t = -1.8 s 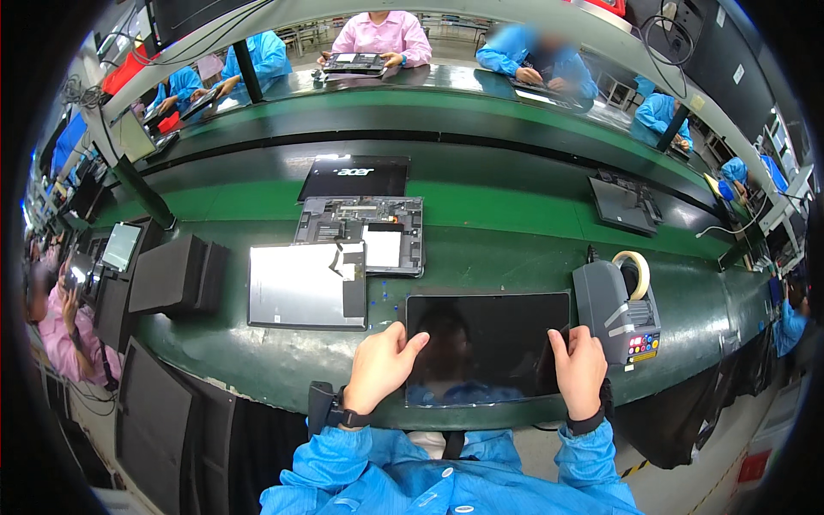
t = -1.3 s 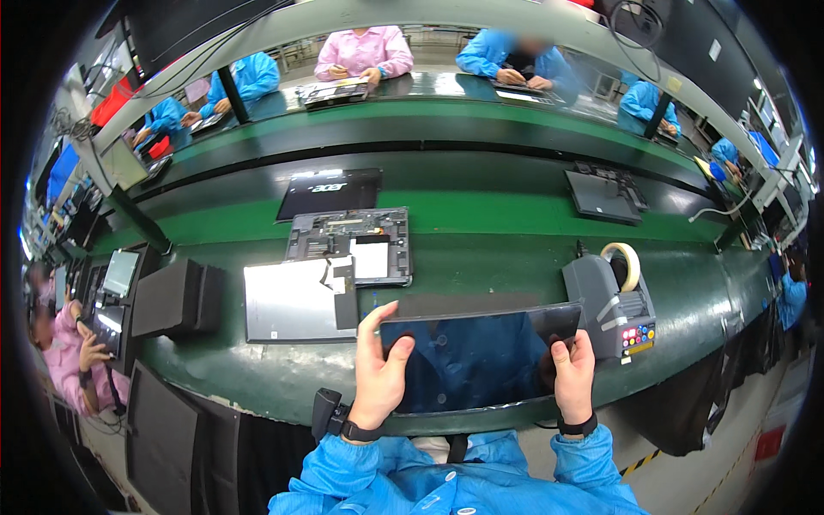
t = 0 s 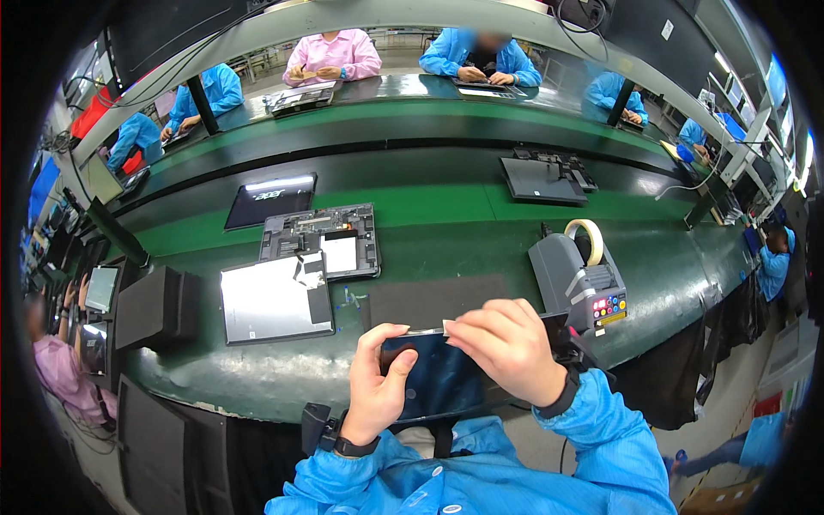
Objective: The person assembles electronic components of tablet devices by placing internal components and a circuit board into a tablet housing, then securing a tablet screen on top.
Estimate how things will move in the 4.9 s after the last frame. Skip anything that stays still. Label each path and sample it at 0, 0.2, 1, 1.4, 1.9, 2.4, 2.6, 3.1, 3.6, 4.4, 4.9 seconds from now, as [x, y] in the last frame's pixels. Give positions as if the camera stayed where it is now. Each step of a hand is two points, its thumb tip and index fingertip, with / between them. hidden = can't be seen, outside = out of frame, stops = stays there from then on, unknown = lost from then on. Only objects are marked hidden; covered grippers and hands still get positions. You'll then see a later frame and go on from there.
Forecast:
black Acer tablet: [457, 373] [457, 374] [448, 325] [453, 325] [473, 367] [465, 365] [459, 365] [465, 366] [456, 368] [319, 213] [293, 188]
small piece of masking tape: [449, 327] [451, 335] [384, 304] [389, 320] [415, 384] [444, 448] [441, 447] [442, 448] [440, 451] hidden hidden
small piece of masking tape: [600, 332] [600, 332] [600, 332] [600, 332] [600, 332] [610, 334] [553, 336] [524, 327] [510, 325] [317, 260] hidden
left hand: [412, 356]/[399, 329] [410, 356]/[396, 330] [361, 333]/[346, 320] [375, 352]/[358, 340] [440, 328]/[439, 316] [425, 340]/[420, 322] [417, 342]/[414, 327] [425, 343]/[420, 335] [412, 345]/[408, 337] [257, 216]/[280, 212] [268, 211]/[259, 200]
right hand: [457, 343]/[459, 330] [448, 356]/[450, 333] [496, 351]/[491, 329] [504, 345]/[499, 322] [501, 374]/[499, 380] [609, 337]/[604, 337] [557, 336]/[557, 337] [511, 326]/[521, 322] [530, 312]/[532, 305] [543, 340]/[512, 353] [524, 318]/[509, 326]

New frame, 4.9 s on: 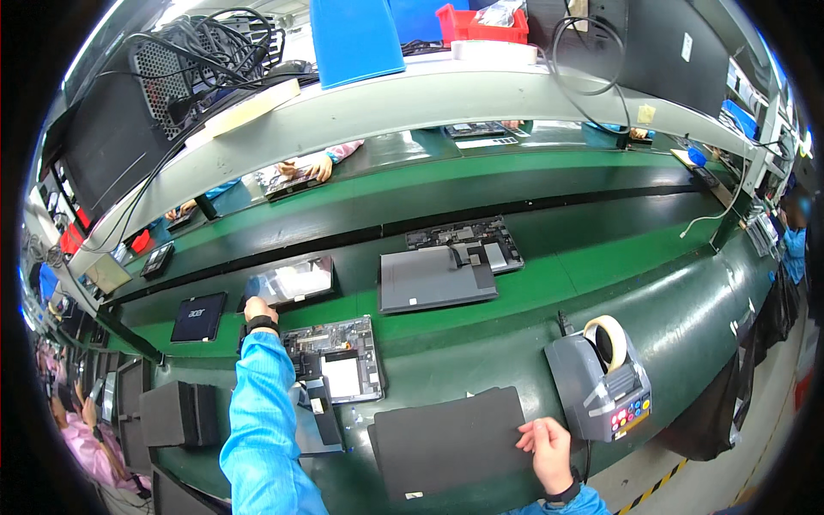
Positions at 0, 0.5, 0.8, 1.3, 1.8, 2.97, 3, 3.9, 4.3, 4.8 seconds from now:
black Acer tablet: [291, 283] [255, 297] stops
tablet screen panel with silver back: [436, 278] [436, 278] [430, 280] [431, 275] [430, 273] [443, 502] [443, 503] [424, 493] [427, 490] [427, 484]
tablet housing with circuit board: [470, 243] [470, 243] [470, 243] [449, 241] [436, 242] [453, 413] stops
left hand: [271, 308]/[260, 297] [313, 277]/[312, 278] [370, 271]/[366, 278] [372, 261]/[373, 267] [372, 259]/[374, 259] [367, 488]/[352, 483] [357, 485]/[341, 480] [380, 458]/[375, 461] [385, 469]/[378, 462] [363, 437]/[355, 435]
right hand: [537, 422]/[523, 429] [525, 430]/[513, 437] [531, 429]/[521, 435] [527, 425]/[517, 431] [524, 427]/[515, 433] [516, 468]/[507, 467] [516, 468]/[506, 468] [495, 465]/[489, 468] stops

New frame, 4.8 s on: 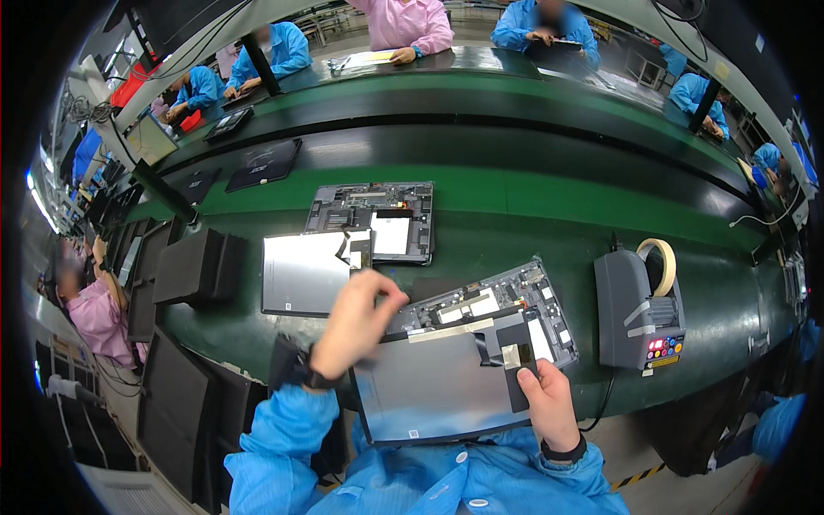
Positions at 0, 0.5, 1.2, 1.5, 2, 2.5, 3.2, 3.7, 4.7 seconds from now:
tablet screen panel with silver back: [444, 379] [449, 376] [447, 380] [449, 378] [448, 379] [444, 378] [444, 378] [438, 381] [481, 343]
left hand: [400, 299]/[392, 296] [413, 330]/[410, 322] [414, 331]/[409, 331] [424, 333]/[420, 322] [435, 341]/[432, 329] [396, 287]/[392, 285] [390, 279]/[389, 267] [338, 279]/[351, 270] [476, 272]/[472, 267]
right hand: [523, 372]/[515, 373] [526, 371]/[516, 371] [523, 371]/[517, 373] [524, 370]/[516, 371] [525, 370]/[516, 373] [523, 368]/[516, 371] [523, 369]/[515, 373] [528, 363]/[513, 363] [560, 309]/[555, 308]

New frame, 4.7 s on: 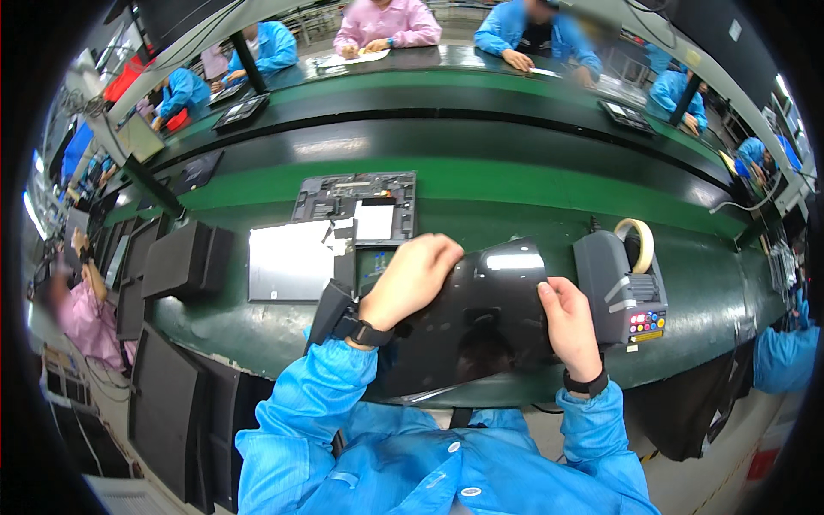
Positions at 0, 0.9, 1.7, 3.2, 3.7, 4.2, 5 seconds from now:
tablet screen panel with silver back: [466, 322] [462, 329] [475, 310] [473, 354] [464, 339] [469, 281] [525, 296]
small piece of masking tape: hidden hidden hidden hidden [460, 294] [395, 239] [446, 312]
left hand: [458, 251]/[455, 248] [386, 316]/[381, 334] [402, 289]/[391, 270] [426, 328]/[404, 292] [424, 325]/[402, 288] [371, 272]/[356, 248] [404, 352]/[418, 338]
right hand: [542, 286]/[537, 286] [546, 283]/[558, 281] [570, 285]/[567, 297] [471, 316]/[489, 300] [461, 321]/[466, 296] [454, 409]/[463, 384] [567, 310]/[563, 286]

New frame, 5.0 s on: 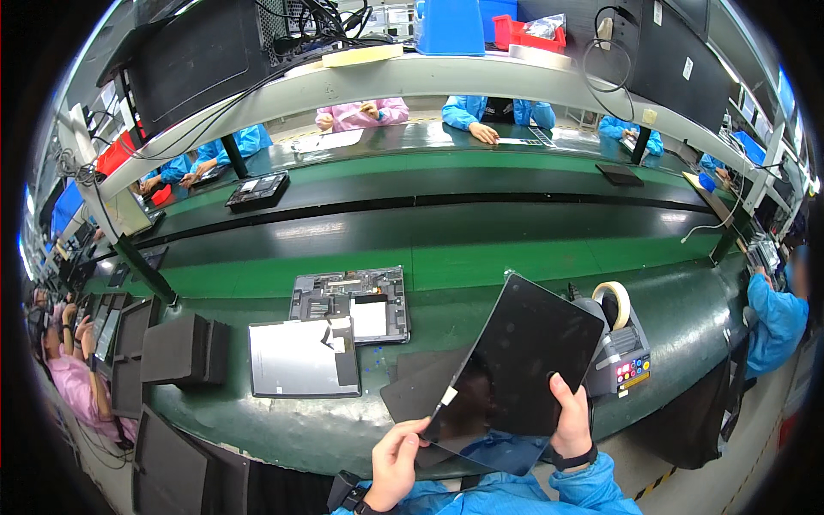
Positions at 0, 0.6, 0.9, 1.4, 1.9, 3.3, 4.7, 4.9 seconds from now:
tablet screen panel with silver back: [518, 373] [530, 377] [531, 376] [526, 376] [523, 374] [478, 415] [489, 232] [495, 242]
small piece of masking tape: [449, 397] [468, 402] [471, 398] [468, 395] [467, 395] [413, 470] hidden hidden
small piece of masking tape: [623, 394] [623, 394] [623, 394] [623, 394] [623, 394] [582, 388] hidden hidden
left hand: [415, 435]/[426, 422] [436, 443]/[447, 428] [439, 442]/[451, 425] [436, 441]/[445, 423] [434, 440]/[445, 422] [412, 406]/[416, 389] [272, 415]/[272, 399] [257, 419]/[259, 408]
right hand: [557, 378]/[551, 357] [571, 376]/[564, 357] [572, 376]/[567, 357] [569, 376]/[562, 358] [567, 372]/[561, 356] [590, 384]/[590, 390] [525, 224]/[522, 225] [526, 248]/[519, 242]

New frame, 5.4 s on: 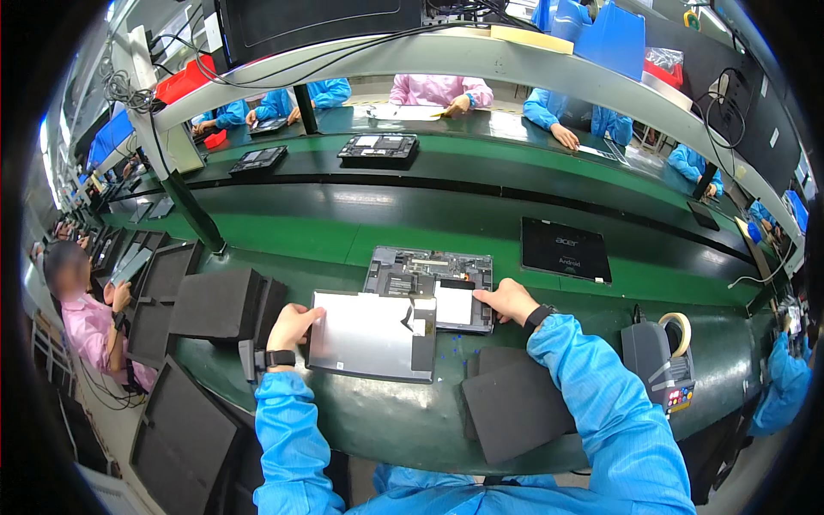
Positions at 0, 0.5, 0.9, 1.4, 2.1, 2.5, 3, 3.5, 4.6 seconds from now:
tablet screen panel with silver back: [371, 335] [381, 321] [423, 299] [508, 421] [509, 434] [511, 430] [506, 433] stops
tablet housing with circuit board: [431, 286] [417, 267] [484, 239] [572, 364] [571, 371] stops
left hand: [322, 310]/[308, 316] [332, 296]/[342, 299] [354, 279]/[374, 281] [438, 393]/[447, 387] [451, 409]/[459, 401] [452, 391]/[455, 377] [499, 382]/[489, 386] [503, 390]/[485, 394] [381, 313]/[371, 315]
right hand: [476, 291]/[494, 304] [454, 267]/[451, 282] [534, 254]/[518, 274] [615, 385]/[597, 388] [594, 426]/[595, 423] [587, 421]/[576, 415] stops

